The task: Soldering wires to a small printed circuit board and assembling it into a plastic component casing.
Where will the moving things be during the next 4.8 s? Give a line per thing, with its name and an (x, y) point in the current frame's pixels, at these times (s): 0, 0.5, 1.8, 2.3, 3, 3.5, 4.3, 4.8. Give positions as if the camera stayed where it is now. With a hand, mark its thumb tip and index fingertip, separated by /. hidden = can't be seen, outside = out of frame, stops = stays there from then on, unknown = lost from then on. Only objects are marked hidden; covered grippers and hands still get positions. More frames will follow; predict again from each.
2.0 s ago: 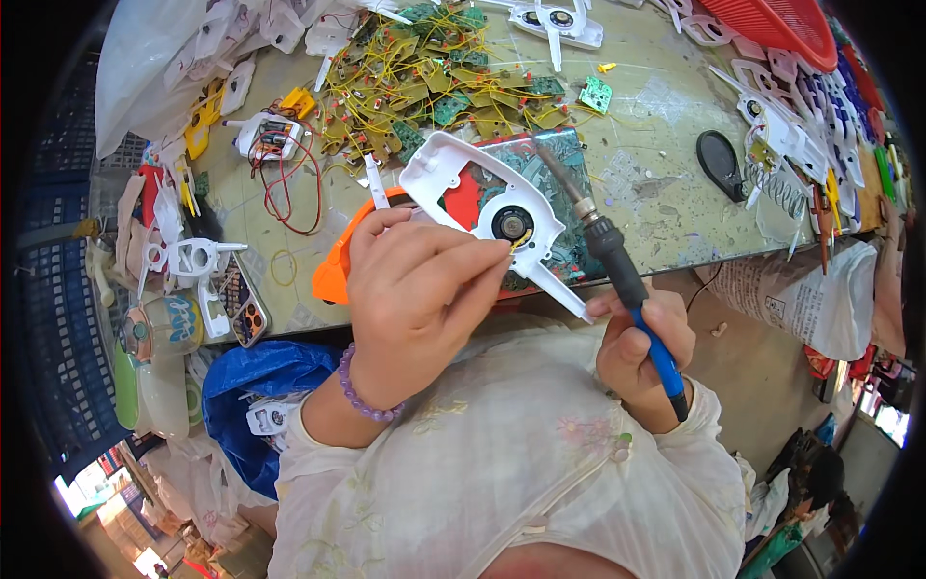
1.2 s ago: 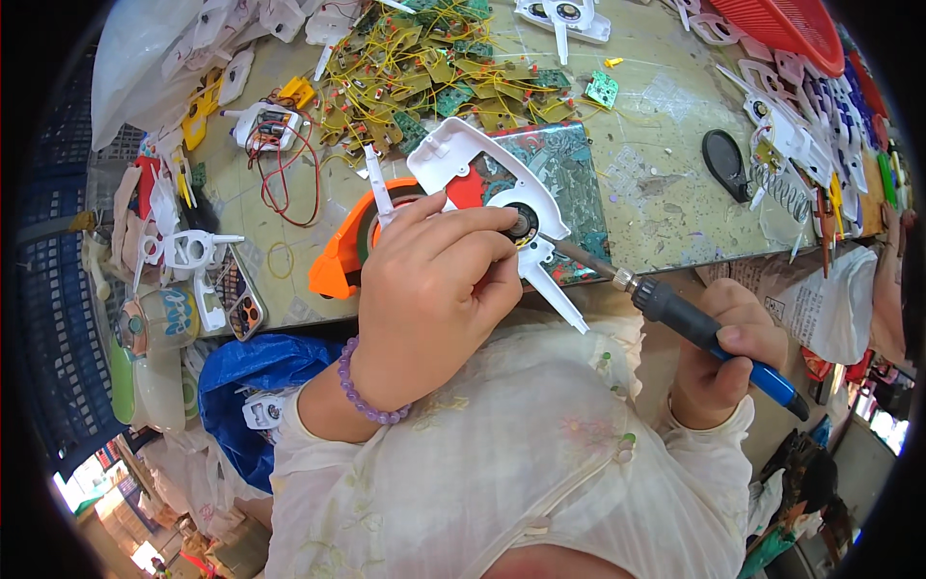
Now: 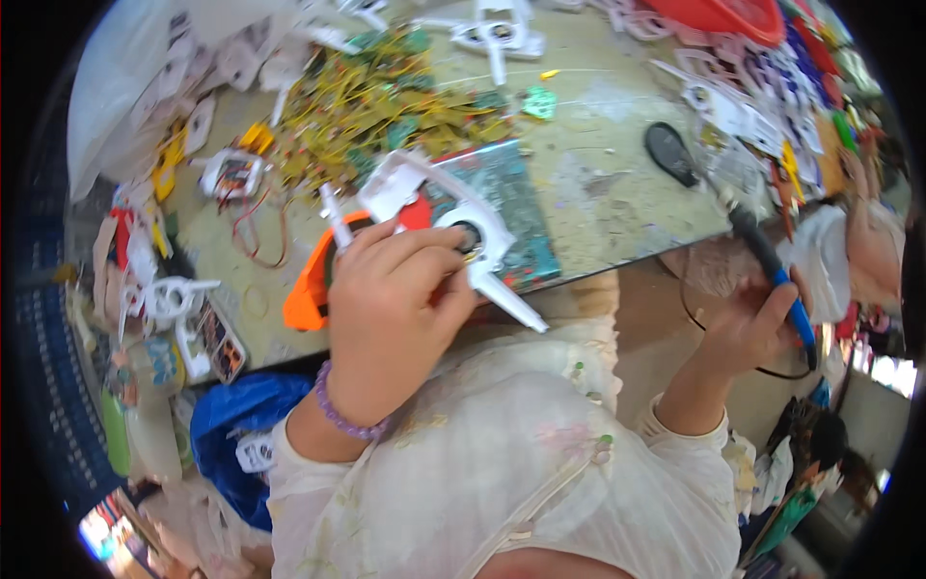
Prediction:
blue and black soldering iron: (752, 237) (757, 184) hidden hidden (741, 181) stops
white front casing with speaker: (441, 214) (437, 216) (403, 285) (396, 293) (309, 442) hidden hidden hidden
white back casing with antenna: (347, 243) (347, 243) (397, 293) (402, 306) hidden hidden hidden hidden
white back casing with red wires: (200, 123) (200, 123) (200, 123) (200, 123) (200, 123) (200, 123) (177, 135) (298, 259)
left hand: (455, 271)/(450, 269) (449, 271)/(447, 267) (346, 268)/(327, 228) (359, 314)/(316, 258) (323, 465)/(301, 431) (258, 350)/(253, 339) (156, 150)/(160, 150) (254, 304)/(258, 278)
right hand: (798, 295)/(793, 275) (784, 185)/(779, 186) (320, 203)/(326, 188) (333, 211)/(330, 190) (442, 435)/(406, 409) (516, 326)/(506, 311) (637, 208)/(640, 191) (359, 319)/(320, 307)

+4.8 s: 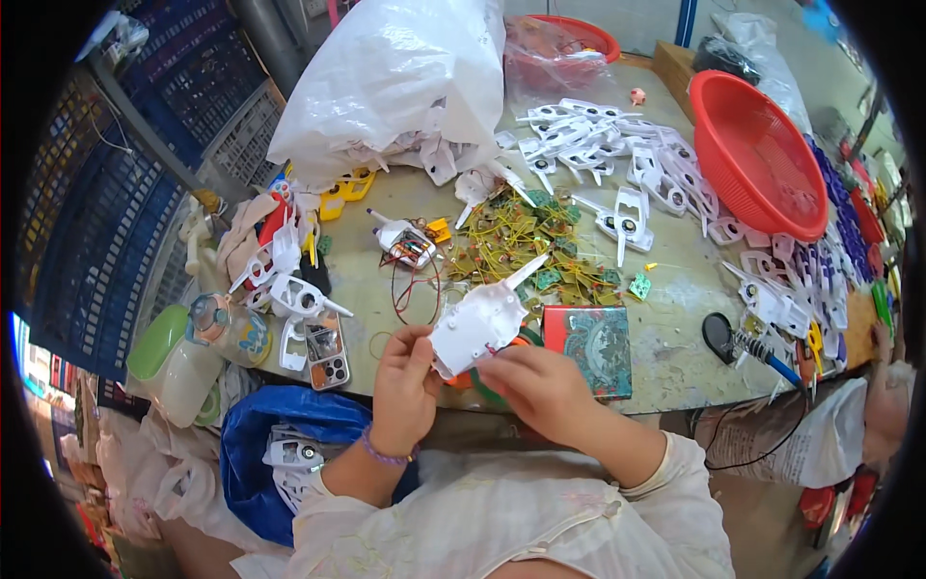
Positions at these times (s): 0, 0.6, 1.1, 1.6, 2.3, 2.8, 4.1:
white back casing with red wires: (476, 327) (508, 367) (510, 365) (512, 370) (512, 370) (510, 369) (511, 344)
small green circuit board with yellow wires: hidden hidden hidden (586, 285) (586, 294) (590, 325) (568, 344)
left hand: (424, 340)/(430, 325) (477, 404)/(468, 372) (498, 408)/(501, 381) (557, 293)/(552, 260) (572, 302)/(578, 303) (509, 349)/(522, 339) (534, 375)/(539, 367)
right hand: (500, 382)/(486, 361) (627, 288)/(630, 273) (625, 272)/(625, 262) (608, 290)/(600, 278) (597, 323)/(620, 290) (613, 328)/(599, 295) (560, 370)/(564, 358)

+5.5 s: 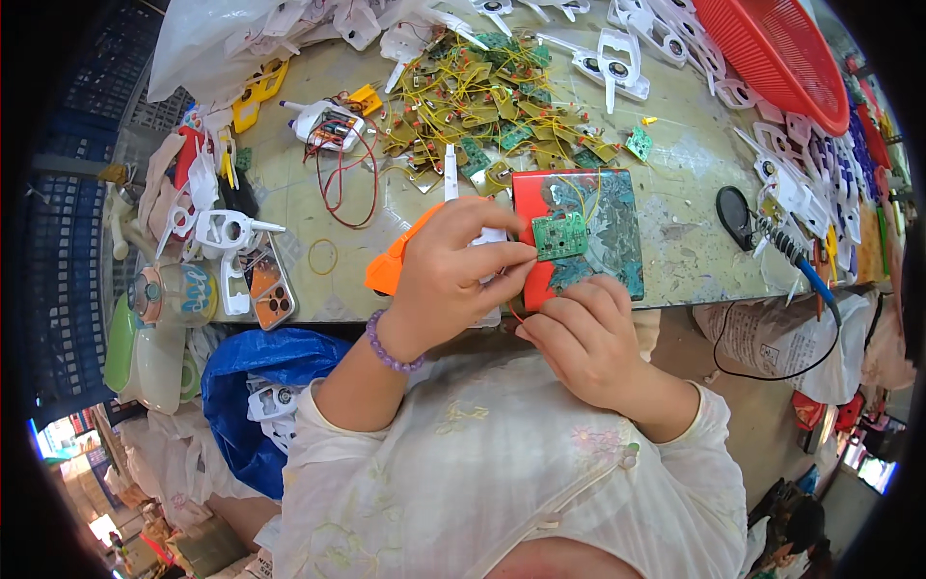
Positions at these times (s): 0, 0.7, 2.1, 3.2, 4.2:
blue and black soldering iron: (789, 249) (789, 249) (655, 343) (634, 349) (673, 199)
white back casing with red wires: (482, 253) (476, 228) stops
left hand: (521, 270)/(522, 252) (528, 268)/(538, 254) stops
right hand: (535, 337)/(536, 320) (606, 266)/(617, 251) (681, 427)/(685, 393) (644, 436)/(655, 406) (640, 300)/(663, 260)

